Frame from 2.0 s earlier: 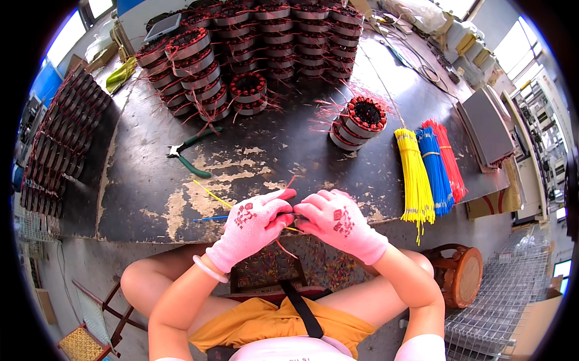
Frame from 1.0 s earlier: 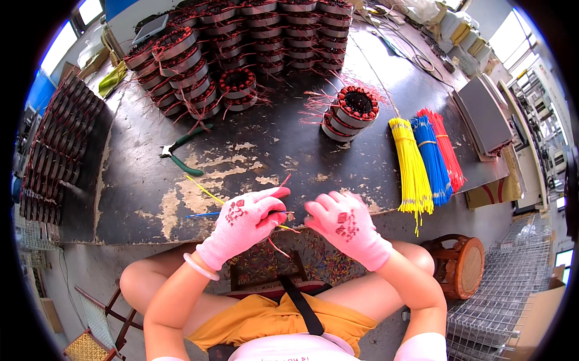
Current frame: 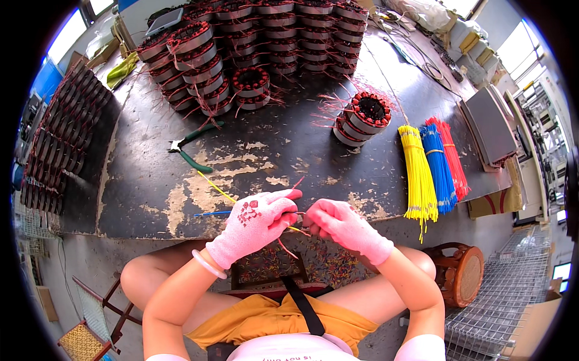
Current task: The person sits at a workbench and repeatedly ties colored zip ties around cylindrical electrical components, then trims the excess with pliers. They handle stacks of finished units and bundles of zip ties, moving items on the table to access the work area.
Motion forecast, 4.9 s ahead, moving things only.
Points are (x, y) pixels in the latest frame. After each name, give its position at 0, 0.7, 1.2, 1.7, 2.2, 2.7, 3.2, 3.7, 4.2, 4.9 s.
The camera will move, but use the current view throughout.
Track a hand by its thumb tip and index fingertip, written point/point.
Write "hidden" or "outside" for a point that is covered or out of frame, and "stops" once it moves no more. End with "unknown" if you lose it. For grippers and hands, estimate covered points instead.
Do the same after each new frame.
cylindrical stator with red windings: hidden hidden hidden hidden (266, 223) (261, 224) (262, 222) (272, 215) (277, 209) (282, 230)
blue tie wire: (223, 213) (225, 212) (225, 213) (225, 213) (270, 212) hidden hidden hidden hidden hidden
left hand: (285, 219)/(291, 210) (288, 216)/(291, 210) (287, 217)/(292, 209) (287, 219)/(294, 210) (262, 201)/(269, 186) (264, 202)/(273, 179) (267, 201)/(273, 179) (270, 206)/(275, 181) (269, 206)/(272, 186) (299, 223)/(295, 190)
right hand: (309, 211)/(306, 222) (297, 209)/(297, 223) (311, 218)/(312, 208) (320, 198)/(320, 209) (287, 210)/(299, 216) (277, 203)/(282, 207) (281, 201)/(290, 201) (457, 179)/(463, 182) (454, 183)/(455, 184) (469, 220)/(468, 221)

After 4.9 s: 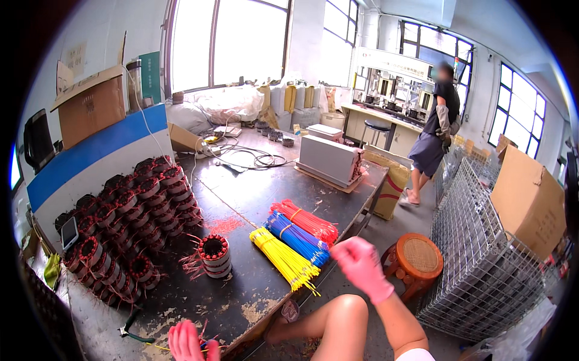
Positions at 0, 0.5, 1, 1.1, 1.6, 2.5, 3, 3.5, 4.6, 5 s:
left hand: (219, 342)/(197, 324) outside (193, 346)/(188, 335) (197, 340)/(190, 326) (206, 341)/(200, 325) (215, 338)/(211, 334) (221, 339)/(217, 336) stops
right hand: (335, 253)/(336, 253) outside/(251, 360) (238, 329)/(238, 322) (222, 331)/(222, 326) (223, 335)/(219, 331) (219, 328)/(216, 326) (227, 335)/(212, 320) (228, 334)/(217, 327) (228, 336)/(228, 334) (231, 336)/(226, 329)

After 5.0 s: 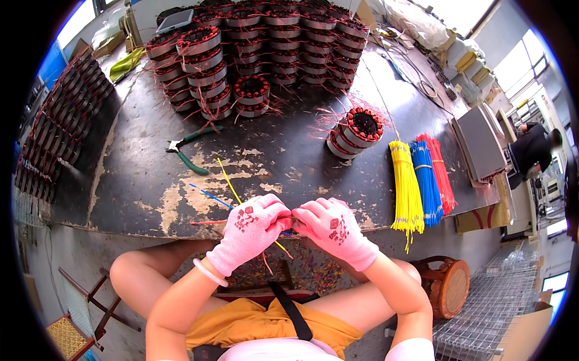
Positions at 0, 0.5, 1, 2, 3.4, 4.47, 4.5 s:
green-handled cutting pliers: (183, 147) (183, 147) (183, 147) (183, 147) (183, 147) (307, 188) (312, 193)
cylindrical stator with red windings: hidden hidden hidden hidden (257, 232) (229, 221) (227, 218)
blue tie wire: (218, 199) (218, 199) (218, 199) (218, 199) hidden (189, 198) (187, 196)
left hand: (282, 221)/(285, 218) (284, 222)/(286, 217) (285, 223)/(287, 218) (287, 221)/(286, 214) (284, 244)/(296, 202) (260, 239)/(259, 188) (256, 238)/(254, 186)
right hand: (298, 223)/(299, 213) (298, 218)/(300, 210) (297, 221)/(298, 220) (299, 220)/(299, 210) (220, 162)/(226, 128) (311, 193)/(297, 201) (313, 203)/(299, 209)

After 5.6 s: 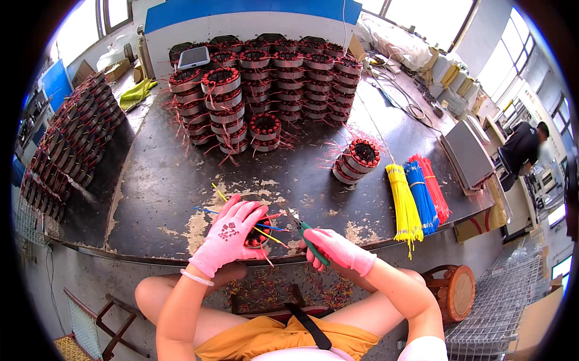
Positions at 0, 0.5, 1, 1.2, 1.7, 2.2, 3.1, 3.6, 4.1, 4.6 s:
green-handled cutting pliers: (306, 233) (307, 239) (305, 237) (306, 237) (304, 236) (299, 230) (300, 236) (299, 231) (295, 209) (166, 189)
cylindrical stator with red windings: (255, 233) (252, 230) (253, 229) (253, 229) (249, 228) (250, 228) (246, 227) (246, 226) (200, 227) (193, 240)
red tie wire: (270, 218) (262, 213) (262, 212) (262, 212) (232, 266) (233, 267) (246, 262) (246, 262) (188, 265) (191, 249)
blue tie wire: (213, 212) (260, 222) (260, 221) (260, 221) (252, 216) (252, 216) (243, 212) (242, 211) (201, 216) (191, 232)
right hand: (307, 230)/(302, 245) (313, 243)/(305, 255) (308, 243)/(305, 256) (308, 240)/(305, 253) (311, 237)/(301, 252) (301, 232)/(299, 245) (304, 234)/(299, 253) (302, 231)/(299, 245) (296, 224)/(309, 200) (177, 200)/(178, 174)

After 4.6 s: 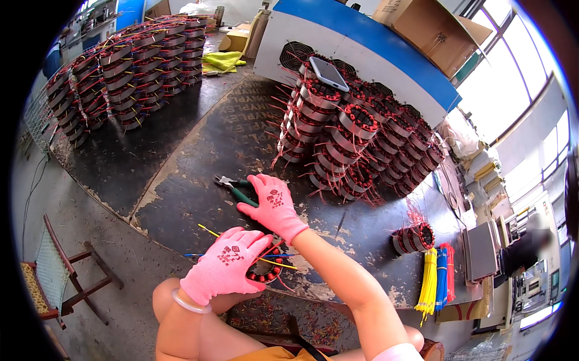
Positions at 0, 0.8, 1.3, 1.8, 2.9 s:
green-handled cutting pliers: (235, 189) (249, 191) stops
cylindrical stator with red windings: (262, 263) (253, 255) (207, 211) (126, 187) hidden
red tie wire: (248, 267) (258, 240) (184, 204) (127, 169) hidden
blue tie wire: (270, 256) (270, 249) (194, 210) (133, 170) hidden
left hand: (262, 286)/(271, 239) (254, 282)/(261, 231) (223, 245)/(203, 190) (140, 202)/(117, 165) (313, 246)/(347, 240)
right hand: (241, 206)/(252, 178) (347, 239)/(352, 218) (332, 276)/(333, 254) (331, 277)/(331, 256) (370, 346)/(375, 308)

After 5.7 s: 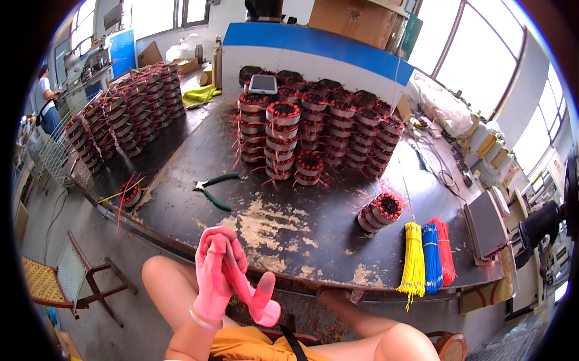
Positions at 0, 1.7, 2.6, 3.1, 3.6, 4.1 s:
left hand: (217, 236)/(228, 233) (194, 222)/(212, 216) (290, 291)/(284, 277) (288, 292)/(289, 281) (288, 280)/(288, 274) (314, 260)/(307, 250)

